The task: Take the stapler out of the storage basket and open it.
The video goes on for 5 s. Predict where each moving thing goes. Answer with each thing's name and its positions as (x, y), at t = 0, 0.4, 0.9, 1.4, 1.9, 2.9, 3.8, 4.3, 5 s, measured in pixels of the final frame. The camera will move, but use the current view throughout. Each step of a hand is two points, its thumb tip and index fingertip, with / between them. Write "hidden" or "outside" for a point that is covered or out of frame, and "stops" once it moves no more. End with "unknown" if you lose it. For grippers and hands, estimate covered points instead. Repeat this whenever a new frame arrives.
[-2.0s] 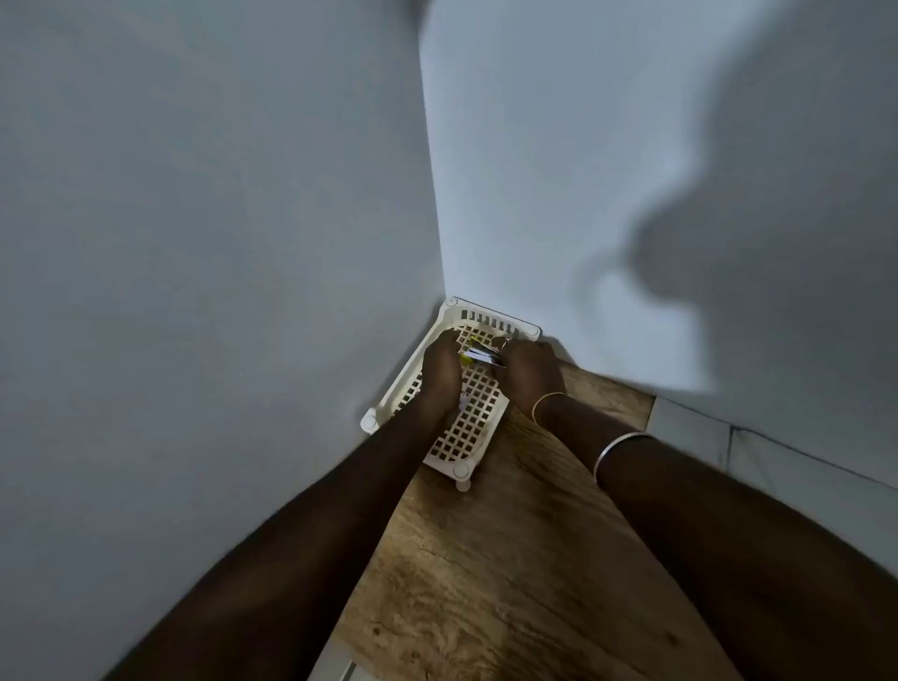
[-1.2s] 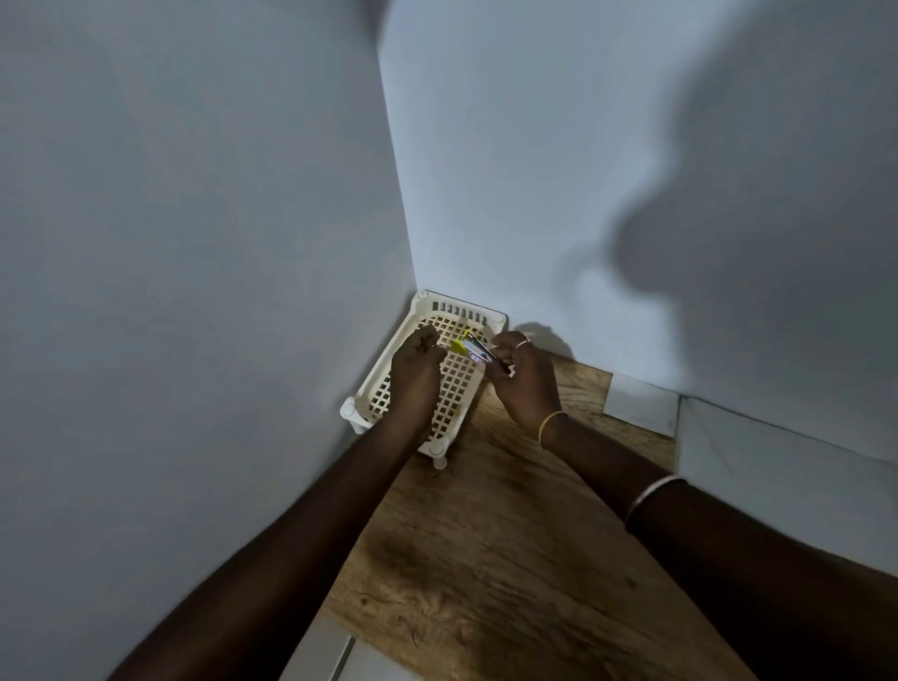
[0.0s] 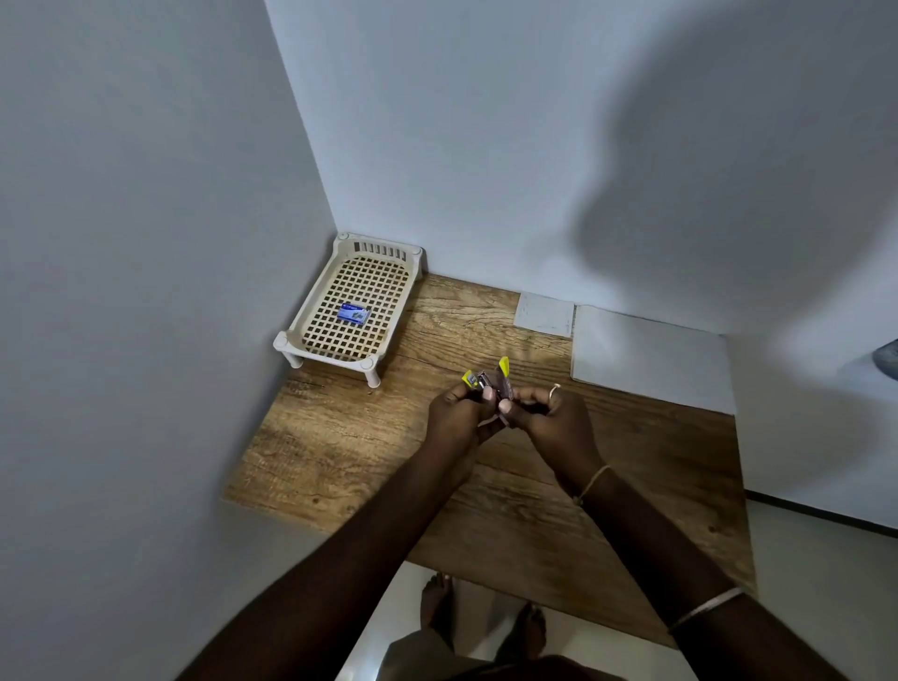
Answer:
metal stapler with yellow ends: (491, 386) (508, 386) (524, 392) (536, 447) (529, 466) (485, 452) (489, 459) (493, 456) (512, 462)
left hand: (496, 395)/(505, 386) (483, 369)/(491, 366) (493, 375)/(490, 365) (501, 456)/(494, 435) (500, 469)/(490, 444) (486, 459)/(488, 446) (479, 461)/(484, 450) (479, 465)/(484, 450) (486, 466)/(485, 447)
right hand: (499, 406)/(498, 397) (519, 389)/(524, 384) (543, 414)/(552, 404) (566, 470)/(573, 456) (557, 484)/(560, 470) (493, 462)/(484, 455) (504, 464)/(504, 461) (505, 463)/(502, 446) (525, 474)/(516, 449)

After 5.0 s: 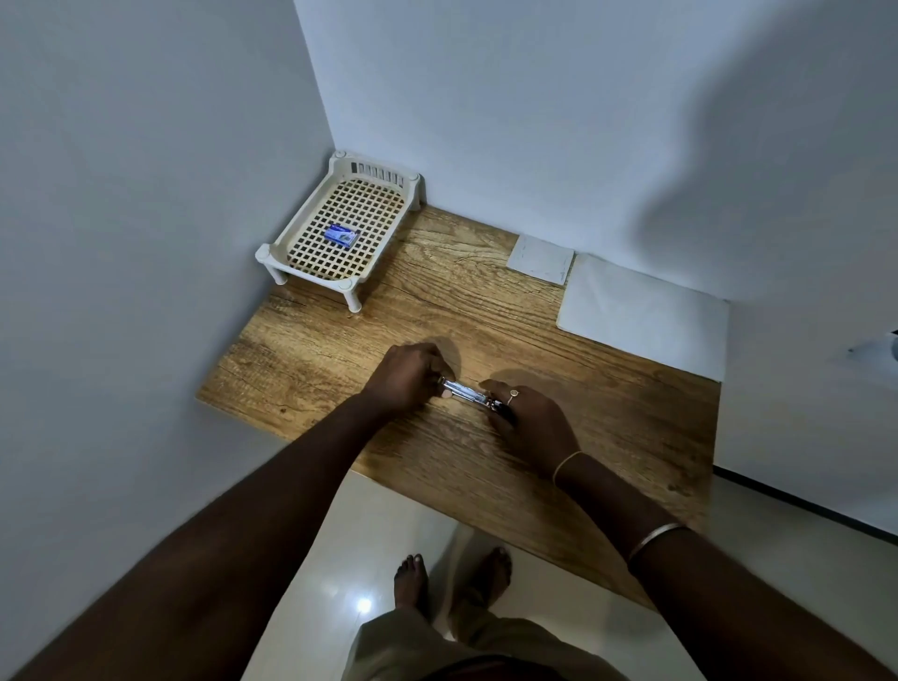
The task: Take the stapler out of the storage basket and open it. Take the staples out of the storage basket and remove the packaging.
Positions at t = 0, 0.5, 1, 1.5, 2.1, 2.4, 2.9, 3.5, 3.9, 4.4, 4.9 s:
small blue staple box: (340, 234) (340, 234) (340, 234) (340, 234) (339, 231) (343, 229) (430, 290) (479, 360) (458, 432) (448, 433) (449, 434)
left hand: (450, 398)/(454, 379) (441, 406)/(429, 362) (447, 393)/(426, 359) (343, 267)/(341, 243) (317, 238)/(333, 230) (320, 237)/(333, 218) (419, 304)/(413, 277) (481, 372)/(466, 349) (456, 445)/(447, 421) (441, 445)/(435, 413) (444, 450)/(446, 416)
right hand: (488, 410)/(484, 385) (490, 413)/(492, 381) (500, 369)/(501, 352) (389, 267)/(397, 246) (353, 238)/(353, 222) (355, 238)/(360, 223) (439, 299)/(453, 267) (490, 376)/(507, 348) (470, 448)/(480, 425) (456, 449)/(471, 428) (458, 449)/(468, 426)

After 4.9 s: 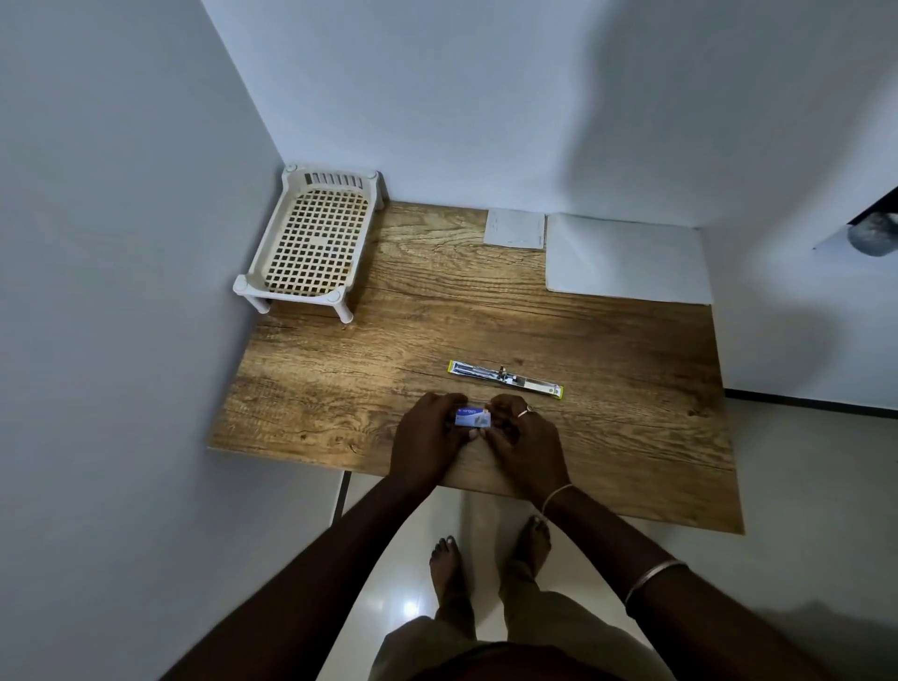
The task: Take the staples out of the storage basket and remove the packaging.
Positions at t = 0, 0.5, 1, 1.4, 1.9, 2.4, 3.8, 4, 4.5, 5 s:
small blue staple box: (473, 417) (476, 420) (473, 421) (477, 415) (474, 403) (475, 357) (473, 359) (473, 360) (471, 364) (467, 364)
left hand: (473, 433)/(466, 401) (472, 433)/(471, 403) (474, 434)/(472, 405) (469, 428)/(473, 398) (462, 411)/(473, 385) (477, 374)/(472, 343) (473, 373)/(470, 338) (473, 374)/(469, 340) (472, 378)/(468, 342) (467, 378)/(464, 345)
right hand: (486, 429)/(490, 404) (496, 433)/(499, 400) (504, 430)/(500, 425) (500, 429)/(495, 417) (502, 418)/(496, 407) (503, 375)/(505, 363) (517, 359)/(512, 350) (520, 362)/(507, 358) (504, 377)/(500, 365) (502, 380)/(492, 371)

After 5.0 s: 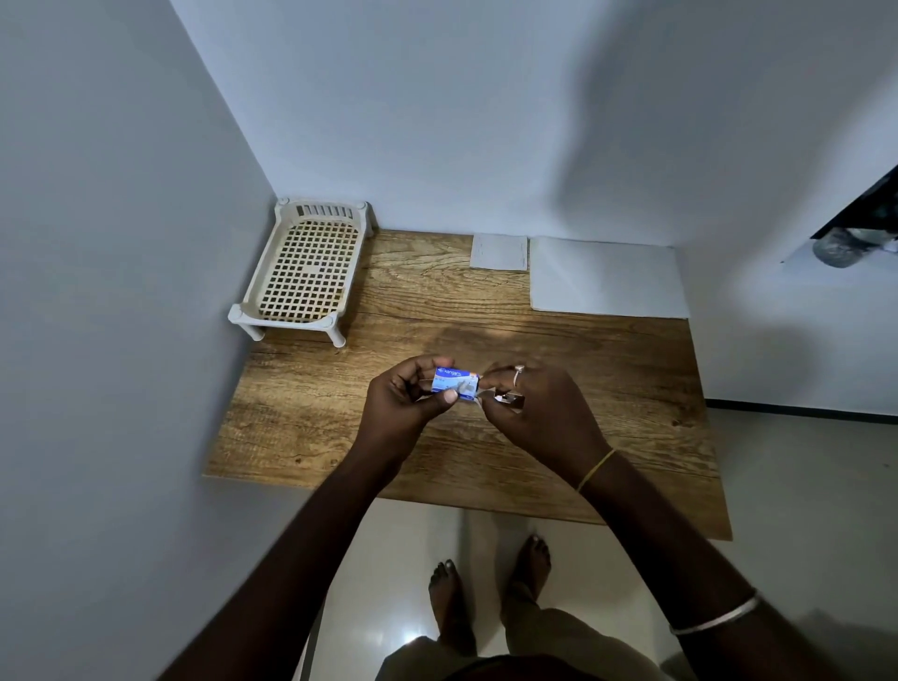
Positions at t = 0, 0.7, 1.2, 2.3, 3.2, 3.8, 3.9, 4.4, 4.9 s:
small blue staple box: (455, 382) (452, 385) (451, 388) (453, 396) (463, 448) (470, 455) (466, 452) (457, 450) (459, 454)
left hand: (455, 396)/(451, 363) (456, 399)/(450, 365) (454, 402)/(448, 369) (454, 408)/(450, 378) (467, 463)/(462, 438) (479, 463)/(482, 441) (473, 461)/(477, 448) (466, 464)/(469, 433) (472, 470)/(471, 435)
right hand: (489, 396)/(479, 388) (484, 401)/(479, 394) (480, 405)/(475, 398) (486, 412)/(479, 395) (491, 459)/(490, 443) (494, 460)/(488, 452) (497, 459)/(489, 451) (485, 461)/(474, 453) (514, 452)/(501, 441)

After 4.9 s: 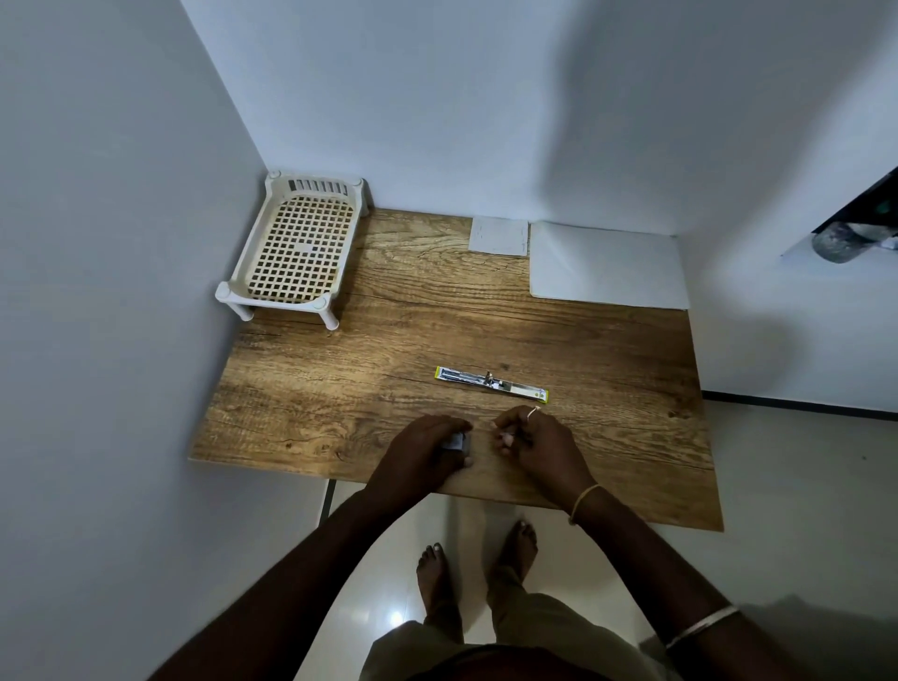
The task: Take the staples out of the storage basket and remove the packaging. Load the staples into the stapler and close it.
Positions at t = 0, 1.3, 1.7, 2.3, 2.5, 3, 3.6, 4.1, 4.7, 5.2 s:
metal stapler with yellow ends: (491, 383) (491, 383) (491, 383) (491, 383) (491, 383) (464, 377) (468, 378) stops
small blue staple box: (455, 442) (459, 443) (445, 440) (370, 428) stops
strip of staples: (497, 433) hidden (466, 444) (379, 429) (414, 397) hidden hidden hidden hidden hidden
left hand: (468, 458)/(467, 423) (467, 435)/(461, 410) (440, 458)/(445, 416) (378, 445)/(371, 417) (391, 440)/(367, 408) (436, 385)/(445, 362) (457, 379)/(464, 365) (460, 383)/(463, 366) (454, 387)/(454, 376) (470, 378)/(465, 371)
right hand: (511, 441)/(498, 430) (471, 438)/(459, 421) (472, 453)/(464, 437) (389, 438)/(379, 426) (411, 405)/(405, 398) (469, 373)/(468, 369) (471, 378)/(468, 369) (471, 375)/(467, 373) (485, 380)/(483, 378) (483, 378)/(482, 378)

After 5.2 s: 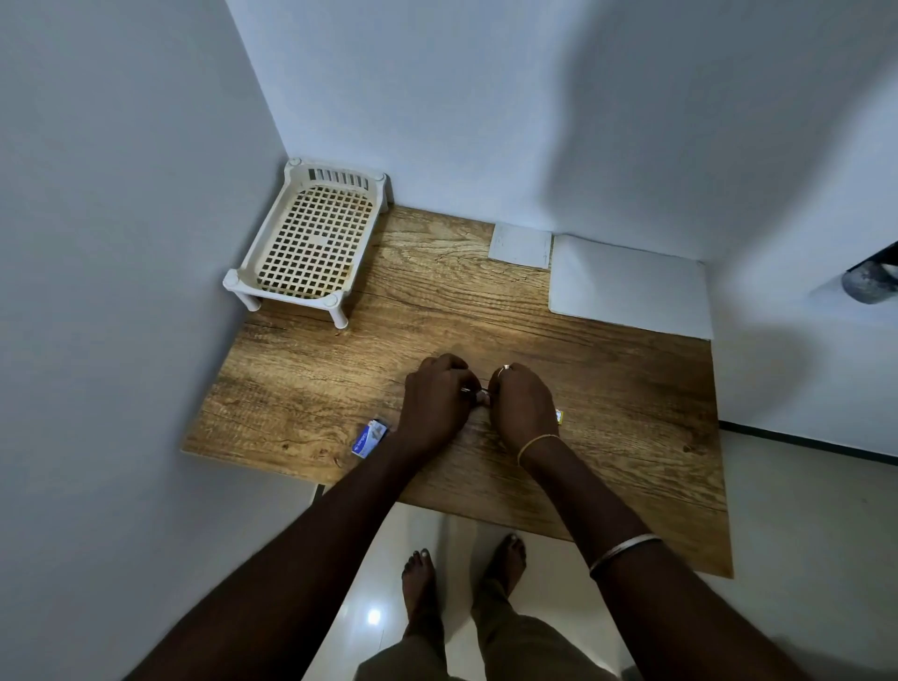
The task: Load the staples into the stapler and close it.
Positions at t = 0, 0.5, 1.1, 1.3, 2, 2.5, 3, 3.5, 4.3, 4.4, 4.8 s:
metal stapler with yellow ends: (480, 396) (480, 395) (482, 399) (480, 402) (498, 393) (500, 383) (498, 388) (495, 398) (497, 408) stops
left hand: (480, 393)/(476, 385) (473, 393)/(479, 388) (479, 399)/(482, 396) (478, 403)/(481, 398) (487, 358)/(503, 358) (486, 336)/(504, 343) (498, 336)/(511, 346) (495, 368)/(512, 364) (504, 354)/(518, 374) stops
right hand: (495, 395)/(494, 394) (485, 398)/(494, 403) (488, 404)/(491, 406) (486, 413)/(492, 410) (486, 383)/(497, 376) (506, 354)/(500, 337) (504, 357)/(490, 345) (514, 368)/(507, 345) (514, 376)/(520, 352) (512, 378)/(515, 354) (513, 375)/(512, 358)

